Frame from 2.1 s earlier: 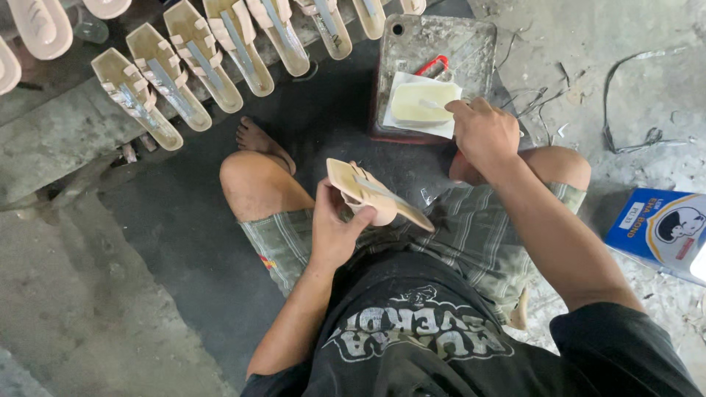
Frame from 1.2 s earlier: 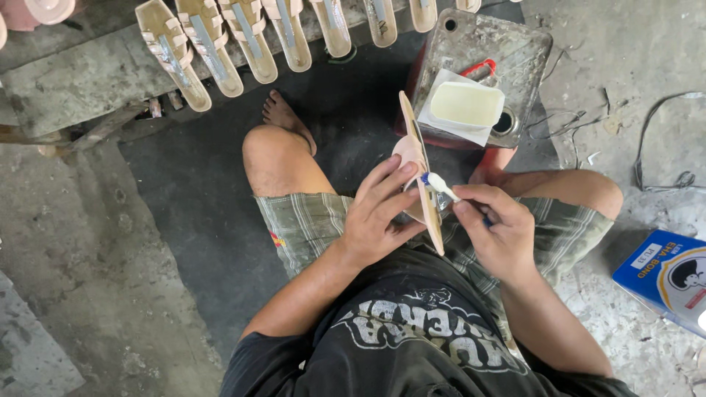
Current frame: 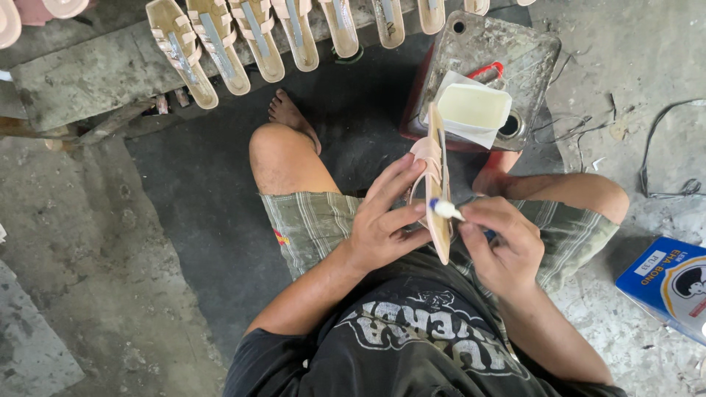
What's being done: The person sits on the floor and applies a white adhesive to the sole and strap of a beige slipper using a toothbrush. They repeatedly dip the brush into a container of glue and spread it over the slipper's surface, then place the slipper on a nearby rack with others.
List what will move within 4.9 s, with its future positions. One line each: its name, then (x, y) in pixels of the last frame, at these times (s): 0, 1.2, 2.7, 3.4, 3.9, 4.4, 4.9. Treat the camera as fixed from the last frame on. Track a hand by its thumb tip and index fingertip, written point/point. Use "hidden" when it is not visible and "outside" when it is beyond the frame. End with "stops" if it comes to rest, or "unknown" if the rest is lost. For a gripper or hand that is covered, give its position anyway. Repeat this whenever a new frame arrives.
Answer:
white and blue toothbrush: (463, 218) (480, 228) (520, 119) (490, 196) (468, 229) (476, 198) (465, 217)
beige slipper with grey strip: (437, 183) (447, 212) (420, 249) (424, 226) (434, 231) (437, 253) (435, 241)
left hand: (441, 231)/(423, 200) (449, 263)/(430, 173) (389, 230)/(414, 190) (406, 213)/(398, 156) (417, 224)/(411, 159) (424, 246)/(429, 178) (418, 230)/(412, 167)
right hand: (466, 220)/(470, 213) (481, 226)/(485, 223) (514, 123)/(511, 110) (492, 197)/(490, 187) (470, 225)/(473, 220) (480, 201)/(480, 190) (469, 215)/(471, 211)

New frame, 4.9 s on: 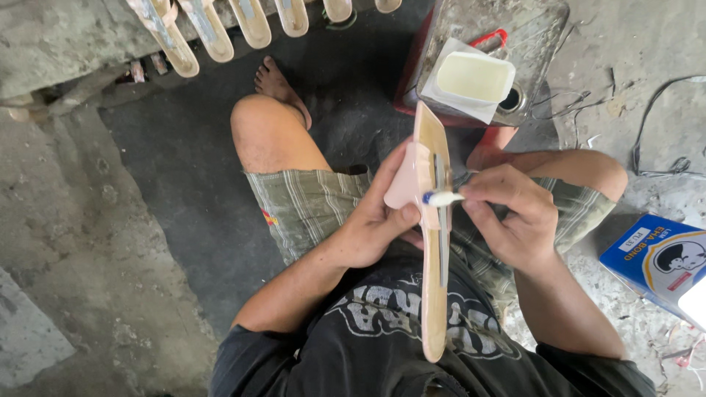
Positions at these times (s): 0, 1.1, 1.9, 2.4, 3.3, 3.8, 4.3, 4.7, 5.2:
white and blue toothbrush: (463, 196) (469, 204) (539, 242) (506, 101) (452, 197) (452, 195) (457, 221) (461, 243) (466, 228)
beige slipper with grey strip: (431, 221) (418, 191) (440, 159) (397, 154) (415, 186) (413, 183) (407, 169) (402, 156) (430, 175)
left hand: (415, 210)/(409, 143) (411, 189)/(378, 124) (406, 177)/(352, 97) (414, 191)/(388, 135) (416, 191)/(408, 202) (418, 185)/(411, 200) (414, 175)/(407, 185) (406, 164)/(400, 163) (431, 189)/(418, 158)
right hand: (467, 195)/(470, 191) (476, 206)/(478, 201) (492, 207)/(514, 203) (506, 104)/(504, 95) (459, 203)/(456, 190) (456, 200)/(461, 191) (460, 225)/(463, 216) (465, 246)/(465, 238) (472, 234)/(474, 223)

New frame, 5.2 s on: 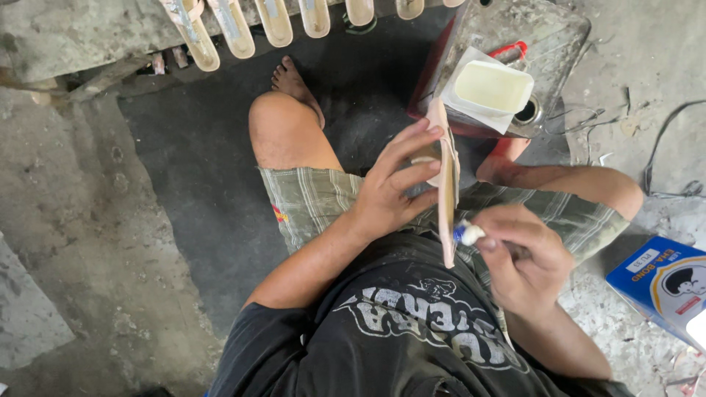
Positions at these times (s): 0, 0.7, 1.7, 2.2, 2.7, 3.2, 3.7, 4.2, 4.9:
white and blue toothbrush: (479, 234) (517, 180) (512, 206) (525, 218) (521, 217) (536, 108) (540, 153) (487, 197) (487, 226)
beige slipper with grey strip: (445, 179) (467, 196) (480, 205) (489, 201) (484, 201) (414, 160) (415, 149) (454, 174) (452, 171)
left hand: (445, 193)/(435, 161) (448, 253)/(460, 179) (469, 269)/(475, 163) (463, 249)/(481, 174) (460, 242)/(487, 172) (399, 156)/(417, 164) (400, 175)/(407, 171) (434, 224)/(443, 208) (427, 218)/(437, 205)
right hand: (485, 240)/(488, 229) (515, 189)/(523, 179) (515, 208)/(524, 204) (525, 219)/(534, 213) (525, 209)/(533, 207) (535, 110)/(533, 99) (531, 151)/(529, 141) (492, 198)/(496, 192) (490, 221)/(495, 215)

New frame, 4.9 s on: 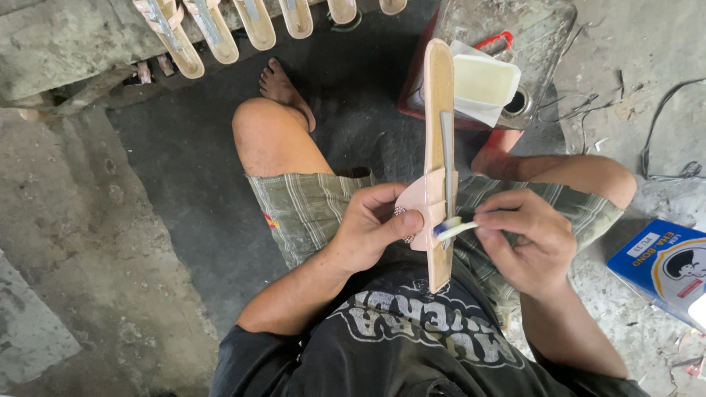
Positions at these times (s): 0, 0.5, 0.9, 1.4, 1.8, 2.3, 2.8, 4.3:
white and blue toothbrush: (475, 225) (473, 223) (473, 217) (520, 241) (510, 123) (476, 55) (459, 88) (420, 166)
beige slipper with grey strip: (439, 171) (438, 175) (440, 187) (412, 164) (416, 193) (384, 131) (147, 59) (124, 38)
left hand: (416, 220)/(426, 206) (413, 222)/(424, 207) (395, 225)/(420, 211) (365, 195)/(399, 168) (434, 232)/(430, 174) (366, 187)/(320, 114) (178, 53)/(99, 63) outside
right hand: (479, 219)/(483, 214) (481, 222)/(481, 215) (479, 212)/(479, 204) (505, 234)/(497, 219) (497, 170)/(471, 146) (440, 117)/(435, 82) (445, 86)/(442, 79) (403, 164)/(404, 165)

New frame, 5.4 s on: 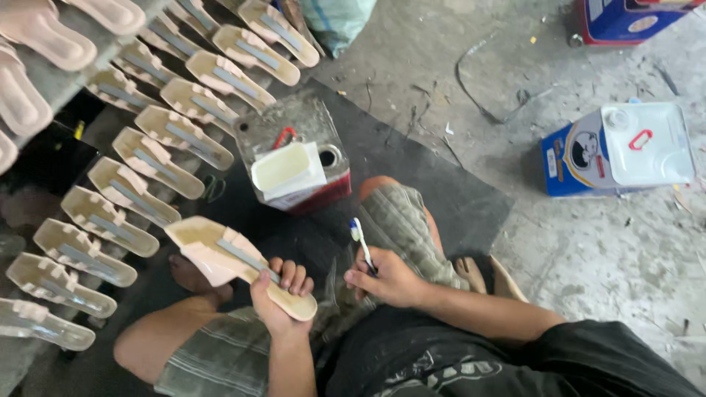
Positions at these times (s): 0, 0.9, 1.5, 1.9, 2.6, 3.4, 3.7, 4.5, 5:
white and blue toothbrush: (365, 249) (351, 267) (331, 160) (324, 149) (336, 270) (332, 274) (333, 289) (338, 284) (337, 280)
beige slipper with grey strip: (239, 265) (251, 294) (279, 310) (259, 310) (278, 274) (279, 282) (280, 285) (297, 298) (317, 307)
left hand: (267, 273)/(277, 270) (198, 352)/(208, 265) (246, 339)/(234, 300) (287, 328)/(225, 315) (322, 300)/(277, 302) (324, 304)/(265, 315) (324, 308)/(262, 308) (332, 329)/(267, 289) (334, 346)/(288, 277)
right hand: (351, 275)/(367, 274) (336, 285)/(348, 275) (342, 165)/(335, 158) (336, 155)/(326, 151) (347, 272)/(336, 264) (341, 274)/(331, 268) (340, 286)/(331, 282) (345, 283)/(337, 279) (344, 275)/(337, 271)

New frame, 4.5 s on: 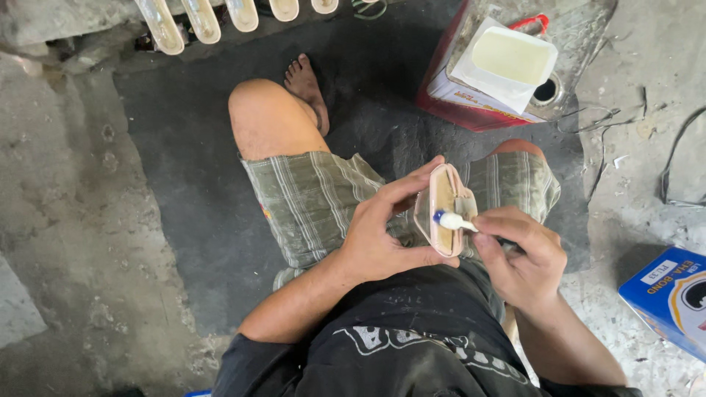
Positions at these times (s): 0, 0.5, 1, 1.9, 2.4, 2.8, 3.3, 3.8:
white and blue toothbrush: (474, 226) (483, 224) (493, 232) (469, 184) (544, 98) (557, 81) (474, 208) (478, 228)
beige slipper with grey strip: (446, 210) (456, 234) (465, 261) (418, 240) (411, 242) (406, 222) (438, 231) (438, 231)
left hand: (448, 261)/(429, 176) (449, 281)/(443, 180) (448, 289)/(456, 189) (375, 202)/(425, 173) (388, 230)/(394, 178) (380, 196)/(379, 154) (420, 214)/(415, 155) (420, 215)/(419, 157)
right hand: (479, 230)/(483, 222) (492, 225)/(497, 219) (505, 230)/(507, 224) (481, 202)/(477, 190) (548, 111)/(547, 103) (566, 97)/(563, 91) (480, 212)/(478, 199) (486, 228)/(482, 216)

